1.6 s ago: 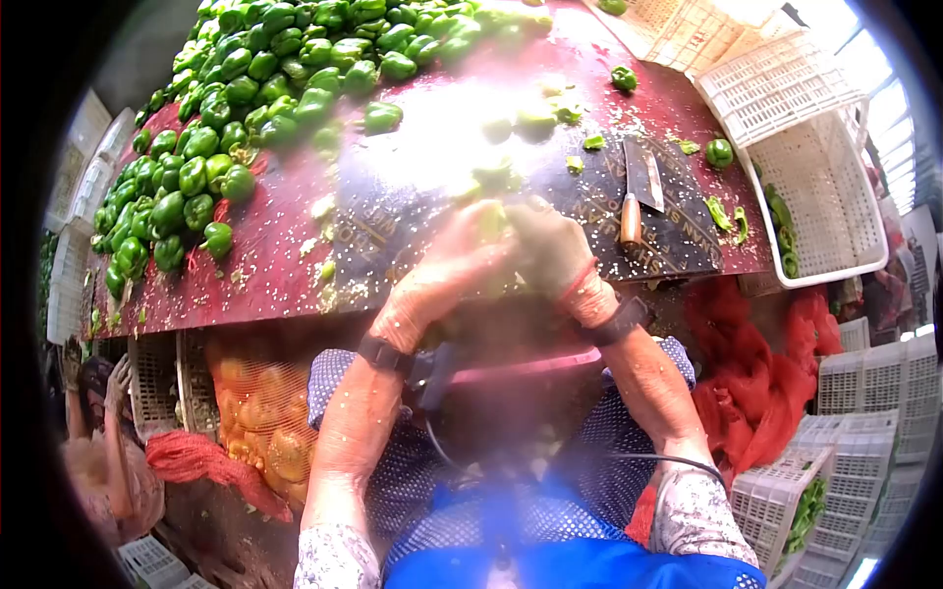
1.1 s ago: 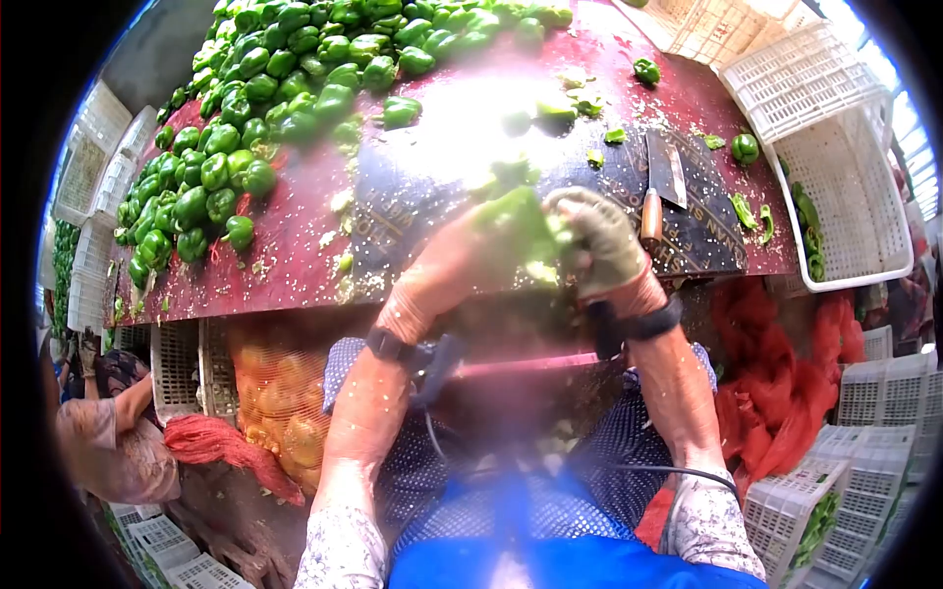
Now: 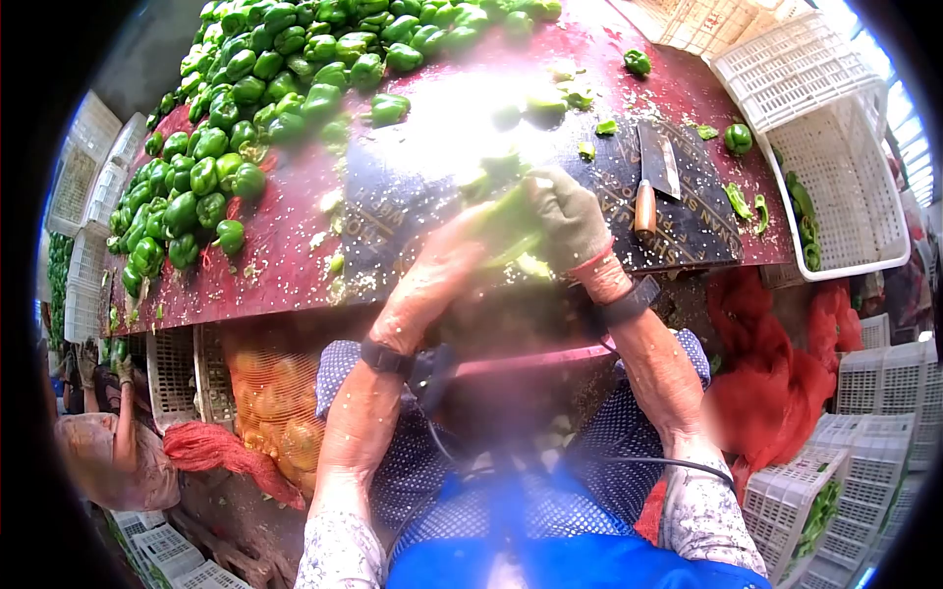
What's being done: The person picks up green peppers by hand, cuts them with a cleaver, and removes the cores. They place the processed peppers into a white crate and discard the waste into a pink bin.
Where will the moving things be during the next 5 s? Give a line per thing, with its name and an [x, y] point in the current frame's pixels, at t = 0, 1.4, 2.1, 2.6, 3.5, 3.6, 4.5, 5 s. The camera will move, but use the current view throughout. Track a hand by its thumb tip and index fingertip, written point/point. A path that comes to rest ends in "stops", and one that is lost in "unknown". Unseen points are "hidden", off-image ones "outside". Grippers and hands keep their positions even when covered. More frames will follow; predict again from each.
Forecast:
green pepper piece: [508, 225] [388, 221] [433, 270] [436, 291] [454, 300] [444, 292] [456, 288] [461, 285]
green pepper piece: [502, 163] [496, 159] [485, 205] [491, 225] [496, 227] [471, 209] [509, 211] [471, 266]
left hand: [486, 245]/[500, 211] [373, 181]/[398, 168] [467, 198]/[490, 206] [475, 217]/[478, 207] [486, 235]/[488, 216] [473, 226]/[472, 203] [481, 220]/[494, 199] [451, 199]/[451, 179]
right hand: [527, 188]/[529, 179] [493, 163]/[504, 147] [488, 240]/[474, 191] [480, 248]/[477, 208] [541, 192]/[546, 167] [551, 186]/[556, 156] [511, 220]/[505, 205] [469, 271]/[453, 254]

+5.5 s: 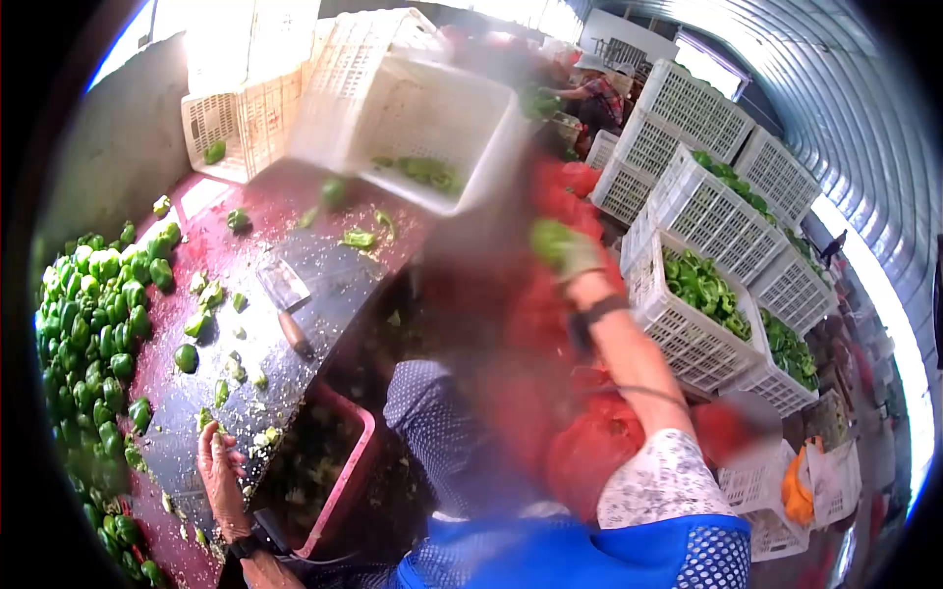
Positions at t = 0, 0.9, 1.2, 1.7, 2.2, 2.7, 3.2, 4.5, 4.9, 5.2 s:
green bell pepper: [202, 327] [196, 333] [189, 385] [197, 438] [204, 442] [202, 443] [210, 433] [208, 462] [186, 465] [193, 478]
green bell pepper: [212, 296] [212, 296] [212, 296] [212, 296] [212, 296] [212, 296] [212, 296] [212, 296] [200, 293] [178, 358]
left hand: [212, 436]/[212, 422] [178, 444]/[182, 433] [171, 449]/[169, 433] [197, 426]/[195, 412] [199, 436]/[204, 422] [186, 434]/[199, 418] [185, 432]/[191, 423] [191, 449]/[183, 430] [168, 433]/[170, 422] [167, 441]/[169, 429]
right hand: [532, 258]/[528, 249] [194, 332]/[199, 320] [201, 395]/[191, 386] [215, 458]/[187, 429] [215, 460]/[197, 441] [218, 467]/[202, 449] [231, 422]/[218, 408] [192, 407]/[186, 397] [196, 308]/[196, 296] [180, 360]/[169, 357]

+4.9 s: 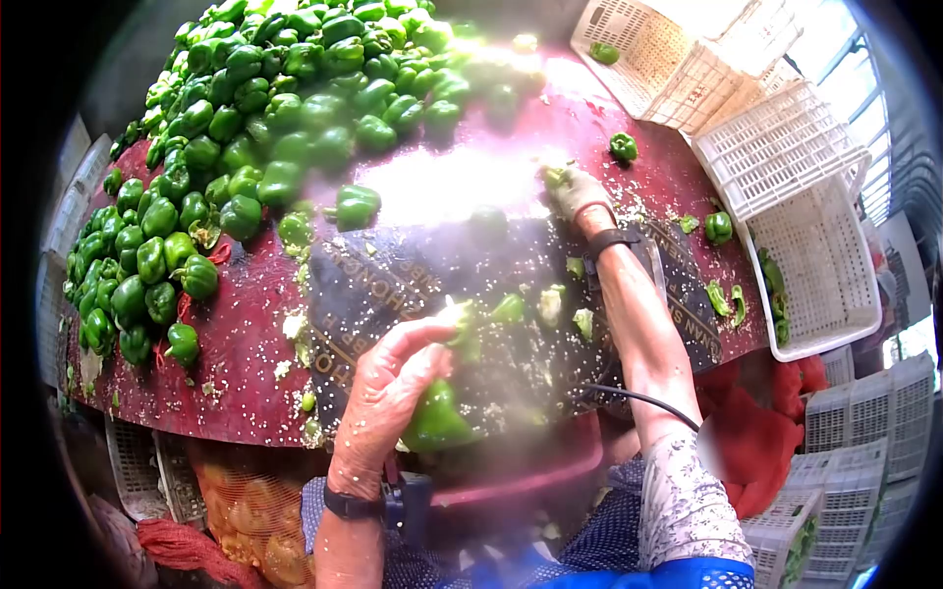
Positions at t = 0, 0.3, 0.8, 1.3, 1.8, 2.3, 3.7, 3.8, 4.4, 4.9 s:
green bell pepper: [435, 415] [431, 438] [465, 481] [474, 475] [459, 460] [385, 451] [482, 481] [470, 473] [483, 475] [493, 481]
green bell pepper: [557, 180] [509, 241] [485, 412] [514, 405] [481, 397] [407, 376] [490, 459] [474, 449] [493, 455] [510, 463]
small green pepper: [488, 224] [488, 224] [488, 224] [488, 224] [488, 224] [489, 231] [489, 375] [477, 369] [492, 369] [506, 389]
left hand: [443, 346]/[453, 328] [438, 364]/[445, 337] [457, 393]/[484, 379] [467, 387]/[490, 376] [441, 376]/[452, 360] [363, 362]/[367, 336] [477, 408]/[498, 397] [460, 398]/[486, 389] [491, 412]/[498, 403] [506, 412]/[511, 395]
right hand: [548, 192]/[553, 179] [526, 256]/[510, 233] [500, 446]/[475, 389] [511, 437]/[502, 405] [516, 405]/[525, 358] [485, 233]/[489, 215] [515, 386]/[506, 368] [513, 391]/[501, 375] [533, 392]/[530, 365] [511, 357]/[501, 354]

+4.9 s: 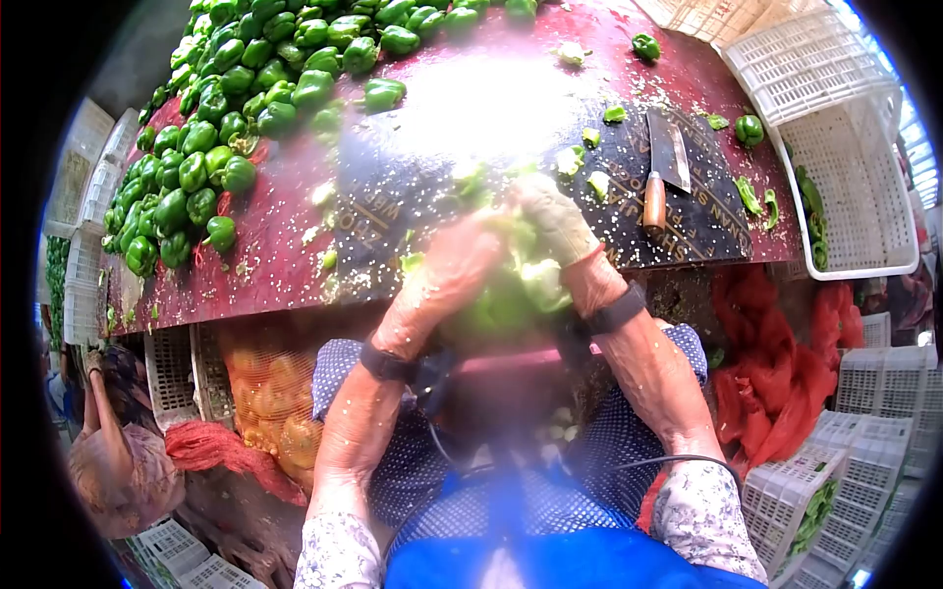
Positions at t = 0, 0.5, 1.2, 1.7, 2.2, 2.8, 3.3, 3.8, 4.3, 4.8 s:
green bell pepper: [489, 312] [445, 287] [383, 215] [481, 227] [634, 273] hidden hidden hidden hidden hidden
green bell pepper: [508, 294] [456, 269] [386, 199] [485, 211] [647, 252] hidden hidden hidden hidden hidden
small green pepper: [516, 236] [447, 214] [365, 158] [468, 166] [683, 213] hidden hidden hidden hidden hidden
pepper cores and scraps: [570, 165] [570, 165] [570, 165] [570, 165] [570, 165] [570, 165] [551, 192] [508, 298] hidden hidden
pale pepper scraps: [323, 194] [323, 194] [323, 194] [323, 194] [323, 194] [323, 194] [323, 194] [323, 194] [329, 204] [339, 294]
left hand: [501, 230]/[511, 223] [432, 214]/[442, 205] [380, 172]/[387, 155] [462, 172]/[469, 157] [627, 205]/[613, 166] [466, 187]/[442, 148] [448, 197]/[419, 174] [485, 289]/[487, 257] [323, 197]/[325, 181] [303, 292]/[307, 264]
right hand: [510, 183]/[504, 187] [484, 233]/[484, 222] [530, 187]/[538, 168] [445, 259]/[480, 155] [670, 236]/[672, 201] [867, 415]/[876, 398] [582, 130]/[609, 113] [516, 288]/[497, 247] [557, 209]/[570, 174] [452, 260]/[463, 217]

